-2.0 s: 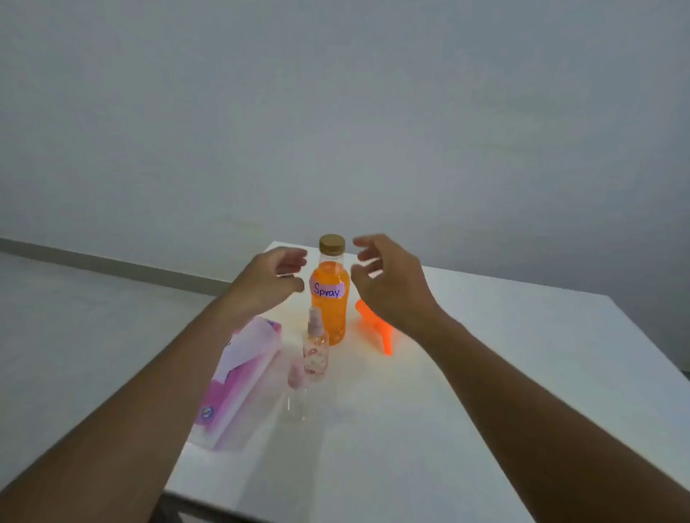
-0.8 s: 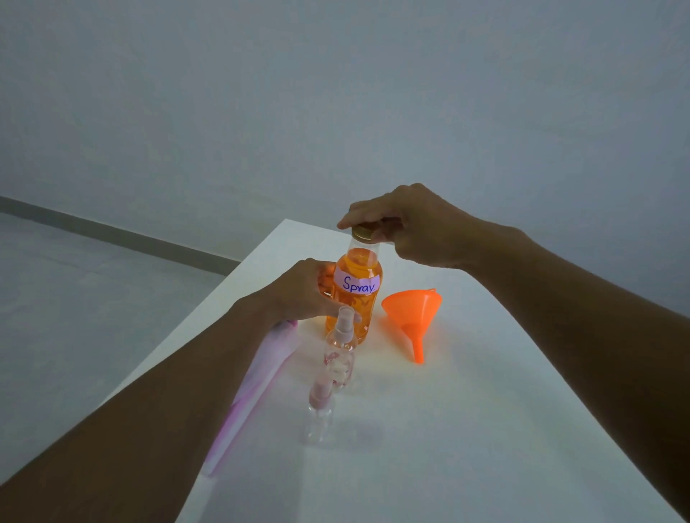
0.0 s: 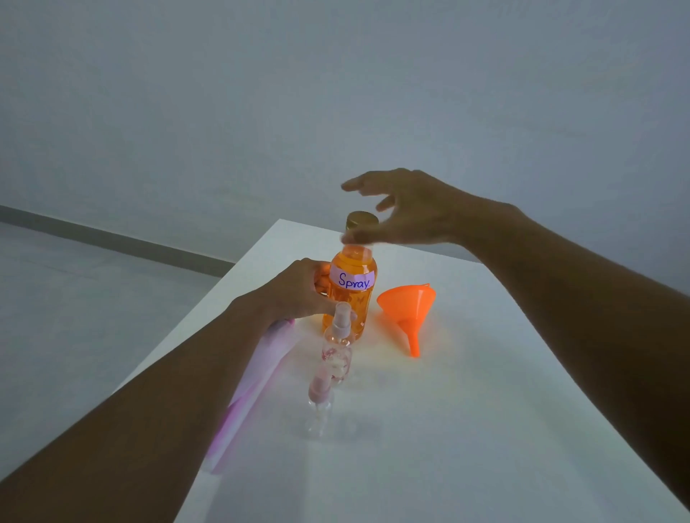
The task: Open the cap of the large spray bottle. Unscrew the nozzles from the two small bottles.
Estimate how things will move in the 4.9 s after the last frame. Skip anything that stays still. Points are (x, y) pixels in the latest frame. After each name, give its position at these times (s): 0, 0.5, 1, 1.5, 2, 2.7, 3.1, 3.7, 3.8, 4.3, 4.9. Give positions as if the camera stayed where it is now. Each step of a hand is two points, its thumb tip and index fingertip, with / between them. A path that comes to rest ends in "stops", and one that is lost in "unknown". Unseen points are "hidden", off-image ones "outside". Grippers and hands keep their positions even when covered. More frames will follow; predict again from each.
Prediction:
gold bottle cap: (361, 221) (371, 184) (387, 345) (384, 353) stops
small clear bottle with red pattern: (336, 359) (336, 359) (336, 359) (338, 356) (337, 313) (475, 331) (532, 412) (531, 449) (532, 434) (530, 434) (549, 443)
pale pink spray nozzle with tube: (342, 318) (342, 318) (342, 318) (342, 317) (361, 283) (557, 300) (613, 370) (610, 439) (612, 423) (600, 422) (625, 413)
left hand: (357, 314)/(354, 289) (357, 314)/(356, 290) (322, 311)/(327, 271) (330, 361)/(340, 331) (345, 340)/(340, 311) (518, 379)/(489, 311) (579, 442)/(546, 389) (570, 479)/(540, 428) (567, 470)/(539, 420) (558, 462)/(530, 417) (580, 473)/(554, 428)
right hand: (341, 229)/(342, 194) (382, 203)/(355, 186) (385, 355)/(391, 355) (391, 367)/(393, 352) (416, 367)/(411, 352) (549, 318)/(548, 311) (614, 405)/(600, 344) (594, 438)/(595, 385) (602, 424)/(602, 392) (585, 413)/(584, 386) (641, 430)/(637, 367)

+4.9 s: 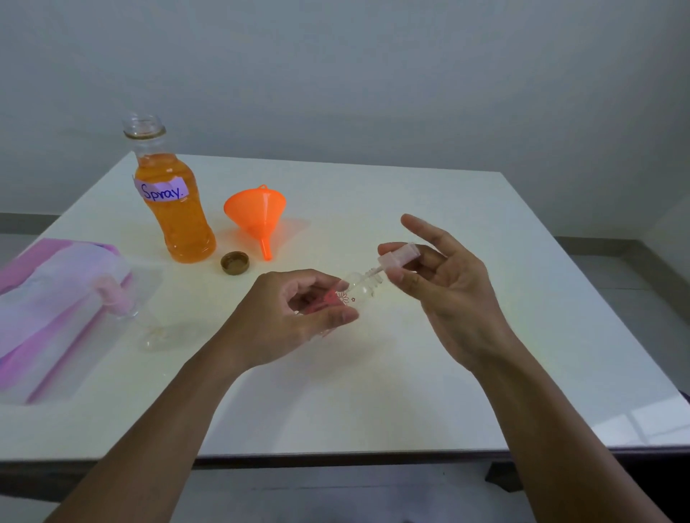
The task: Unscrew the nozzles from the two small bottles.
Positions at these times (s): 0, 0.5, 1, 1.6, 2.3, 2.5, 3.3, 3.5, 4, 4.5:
small clear bottle with red pattern: (341, 297) (403, 287) (479, 284) (487, 288) (488, 292) stops
pale pink spray nozzle with tube: (399, 257) (534, 259) (507, 289) (511, 288) (509, 294) (507, 296) hidden hidden hidden hidden
small plain clear bottle: (142, 329) (142, 329) (142, 329) (142, 329) (142, 329) (142, 329) (142, 329) (142, 329) (199, 324) (308, 339)
pink spray nozzle with tube: (112, 295) (112, 295) (112, 295) (112, 295) (112, 295) (112, 295) (112, 295) (112, 295) (214, 288) (330, 306)
left hand: (353, 312)/(350, 285) (418, 305)/(402, 277) (492, 298)/(473, 274) (497, 309)/(484, 277) (491, 333)/(469, 279) (475, 344)/(458, 288) (156, 335)/(93, 322) (165, 325)/(104, 308) (225, 330)/(210, 302) (316, 350)/(321, 337)
right hand: (400, 265)/(413, 216) (535, 259)/(528, 252) (510, 290)/(514, 285) (515, 282)/(517, 284) (520, 291)/(526, 287) (544, 303)/(541, 295) (335, 362)/(320, 351) (263, 348)/(247, 335) (190, 303)/(210, 295) (328, 325)/(322, 274)

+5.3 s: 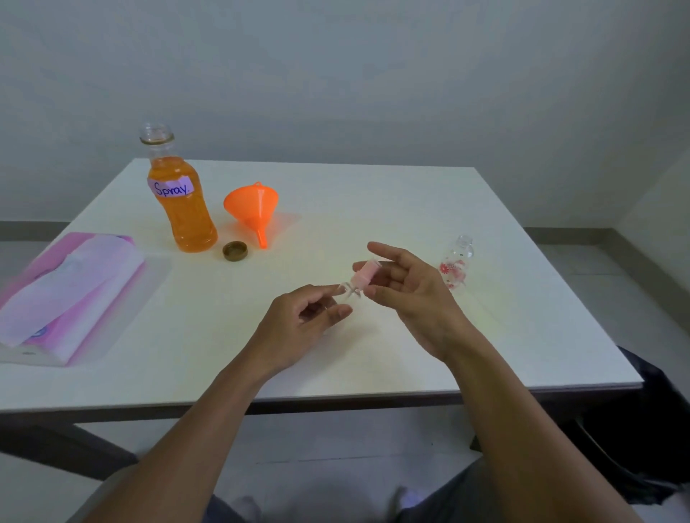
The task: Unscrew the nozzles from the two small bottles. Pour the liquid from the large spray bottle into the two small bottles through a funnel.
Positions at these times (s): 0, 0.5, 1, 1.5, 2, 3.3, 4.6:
small plain clear bottle: (336, 303) (338, 306) (339, 310) (346, 301) (343, 276) (350, 274) (351, 282)
pink spray nozzle with tube: (365, 275) (368, 270) (372, 269) (445, 212) (376, 267) (367, 275) hidden
left hand: (347, 306)/(348, 290) (346, 298)/(356, 295) (347, 302)/(354, 297) (345, 307)/(351, 300) (349, 283)/(344, 267) (353, 296)/(342, 263) (202, 206)/(155, 173)
right hand: (364, 290)/(369, 251) (361, 283)/(370, 242) (355, 276)/(367, 256) (441, 222)/(442, 202) (372, 263)/(379, 262) (372, 275)/(380, 266) (226, 217)/(274, 190)

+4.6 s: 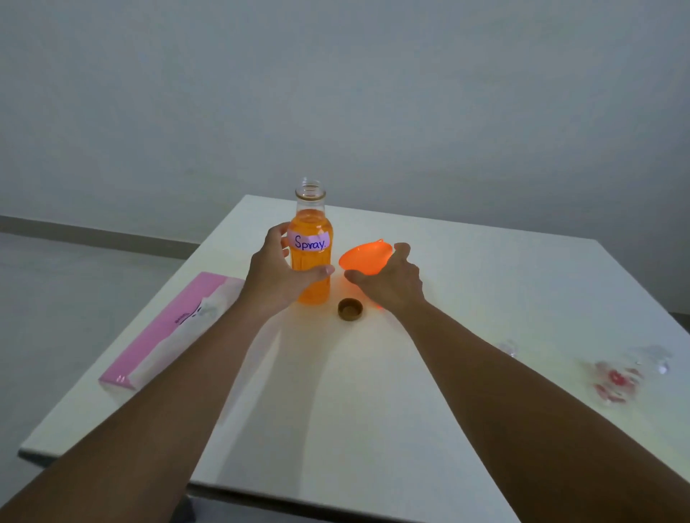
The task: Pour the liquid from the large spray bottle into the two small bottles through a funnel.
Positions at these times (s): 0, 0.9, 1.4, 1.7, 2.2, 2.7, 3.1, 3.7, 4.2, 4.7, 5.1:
large bottle of orange liquid labeled Spray: (310, 249) (374, 277) (413, 300) (412, 302) (415, 303) (416, 298) (424, 287) (432, 275) stops
orange plastic funnel: (369, 262) (538, 256) (563, 288) (552, 295) (541, 319) (549, 319) (552, 319) (569, 315) stops
left hand: (333, 262)/(288, 222) (398, 300)/(374, 250) (438, 322)/(409, 263) (437, 323)/(407, 266) (441, 325)/(410, 266) (430, 335)/(417, 259) (421, 332)/(432, 260) (423, 310)/(450, 241) (425, 305)/(452, 233) stops
right hand: (347, 273)/(395, 249) (515, 304)/(567, 231) (534, 335)/(587, 260) (524, 341)/(575, 266) (519, 367)/(579, 270) (531, 348)/(560, 268) (537, 350)/(559, 271) (552, 348)/(571, 267) (550, 352)/(567, 274) (550, 351)/(566, 272) (552, 351)/(565, 281)

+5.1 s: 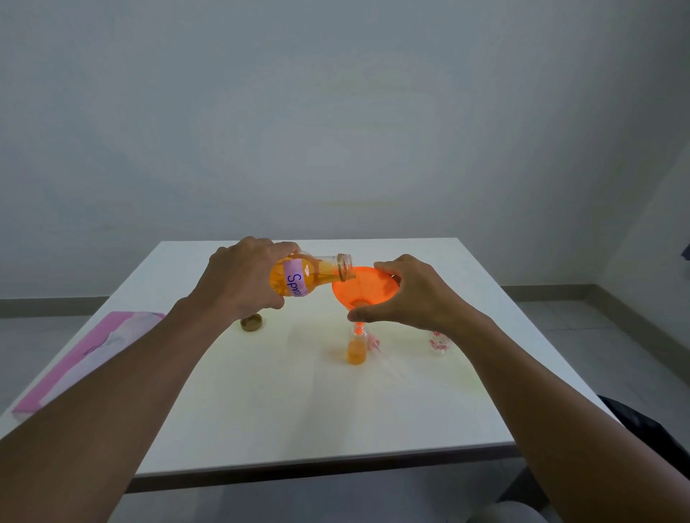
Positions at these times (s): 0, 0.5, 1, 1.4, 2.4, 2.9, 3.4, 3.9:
large bottle of orange liquid labeled Spray: (289, 277) (291, 276) (289, 276) (289, 275) (285, 285) (307, 267) (385, 261) (394, 261)
orange plastic funnel: (365, 290) (366, 291) (365, 291) (364, 291) (365, 289) (414, 254) (486, 259) (468, 271)
left hand: (279, 300)/(295, 247) (280, 298)/(295, 244) (279, 299)/(295, 246) (279, 300)/(293, 247) (292, 316)/(280, 259) (319, 298)/(304, 240) (392, 291)/(381, 234) (394, 288)/(393, 235)
right hand: (352, 314)/(373, 269) (352, 315)/(374, 266) (351, 315)/(373, 268) (350, 315)/(372, 264) (350, 311)/(377, 257) (405, 275)/(423, 233) (474, 273)/(485, 255) (459, 292)/(474, 247)

